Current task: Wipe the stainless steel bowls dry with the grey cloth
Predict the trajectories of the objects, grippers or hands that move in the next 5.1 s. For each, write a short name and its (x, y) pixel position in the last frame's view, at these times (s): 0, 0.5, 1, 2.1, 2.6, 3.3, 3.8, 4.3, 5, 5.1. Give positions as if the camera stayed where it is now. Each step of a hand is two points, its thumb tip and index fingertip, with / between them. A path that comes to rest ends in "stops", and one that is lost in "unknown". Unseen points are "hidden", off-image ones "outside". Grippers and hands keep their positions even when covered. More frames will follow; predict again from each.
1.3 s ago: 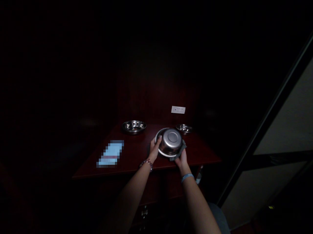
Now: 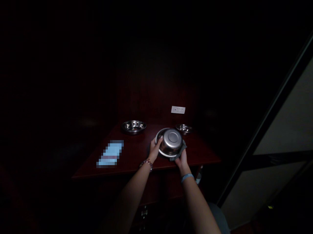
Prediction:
grey cloth: (180, 151) (180, 151) (180, 151) (180, 152) (180, 152) (179, 152) (179, 152) (181, 148) (181, 145) (182, 145)
left hand: (163, 137)/(164, 137) (163, 137)/(164, 137) (162, 137)/(163, 137) (154, 135)/(162, 136) unknown

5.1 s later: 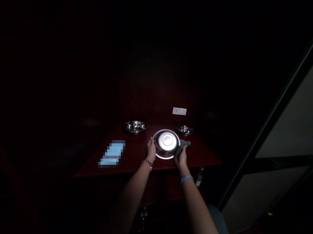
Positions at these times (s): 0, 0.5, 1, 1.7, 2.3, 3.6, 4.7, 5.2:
grey cloth: (182, 146) (182, 145) (183, 144) (183, 145) (183, 145) (179, 143) (162, 139) (166, 139)
left hand: (153, 136)/(156, 141) (153, 136)/(156, 141) (155, 135)/(158, 137) (156, 136)/(157, 134) (155, 136)/(155, 137) (155, 136)/(158, 140) (157, 140)/(159, 143) (157, 137)/(160, 143)
right hand: (185, 145)/(178, 141) (184, 145)/(180, 141) (184, 145)/(181, 141) (185, 145)/(181, 141) (185, 145)/(181, 141) (181, 146)/(181, 140) (156, 142)/(157, 137) (161, 137)/(163, 134)

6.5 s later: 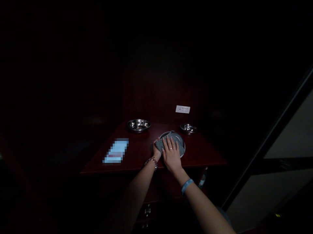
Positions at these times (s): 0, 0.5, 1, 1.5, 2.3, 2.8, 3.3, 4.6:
large stainless steel bowl: (172, 145) (172, 145) (172, 145) (171, 146) (169, 144) (174, 145) (175, 145) (179, 144)
grey cloth: (169, 144) (170, 139) (174, 138) (176, 147) (182, 143) (187, 145) (188, 145) (179, 144)
right hand: (163, 150)/(163, 139) (163, 138)/(163, 134) (172, 136)/(173, 131) (178, 149)/(182, 140) (185, 140)/(184, 136) (189, 141)/(183, 140) (190, 141)/(184, 140) (181, 148)/(183, 148)

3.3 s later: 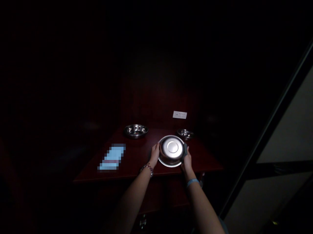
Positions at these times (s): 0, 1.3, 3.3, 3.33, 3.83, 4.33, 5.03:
large stainless steel bowl: (172, 151) (176, 149) (170, 144) (170, 143) (170, 140) (170, 141) (173, 140)
grey cloth: (185, 150) (176, 150) (179, 152) (179, 152) (176, 150) (176, 152) (177, 153)
left hand: (160, 141)/(163, 144) (162, 140)/(168, 147) (160, 142)/(162, 140) (160, 142)/(161, 140) (166, 144)/(165, 142) unknown
right hand: (187, 146)/(181, 145) (178, 153)/(179, 153) (179, 148)/(179, 147) (179, 148)/(178, 147) (176, 147)/(173, 148) stops

